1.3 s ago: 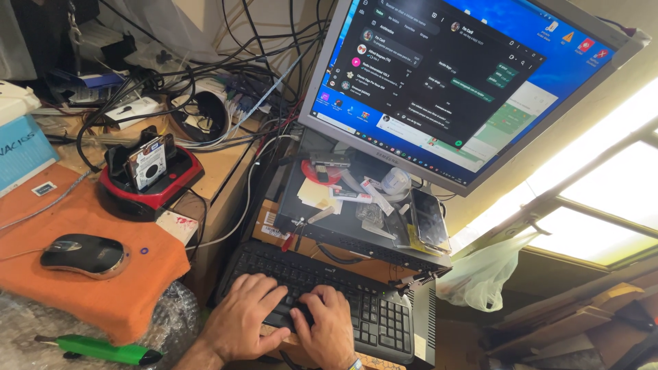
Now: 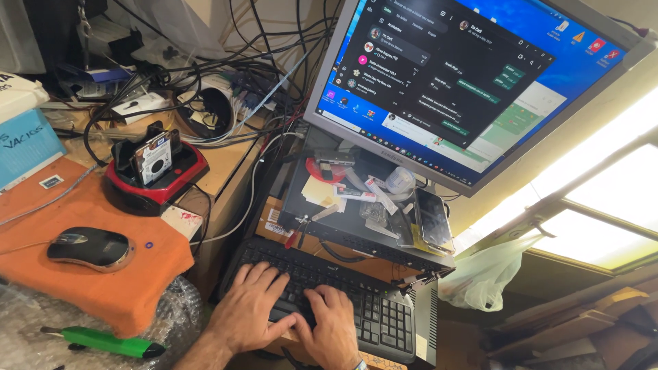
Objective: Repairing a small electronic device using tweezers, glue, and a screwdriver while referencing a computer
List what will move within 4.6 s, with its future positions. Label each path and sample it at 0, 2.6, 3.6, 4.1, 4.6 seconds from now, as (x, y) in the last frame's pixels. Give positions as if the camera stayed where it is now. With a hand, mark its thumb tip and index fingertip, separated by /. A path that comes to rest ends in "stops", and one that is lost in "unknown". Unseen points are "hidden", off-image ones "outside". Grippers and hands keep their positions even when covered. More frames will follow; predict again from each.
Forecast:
left hand: (296, 318)/(288, 276) outside outside outside outside

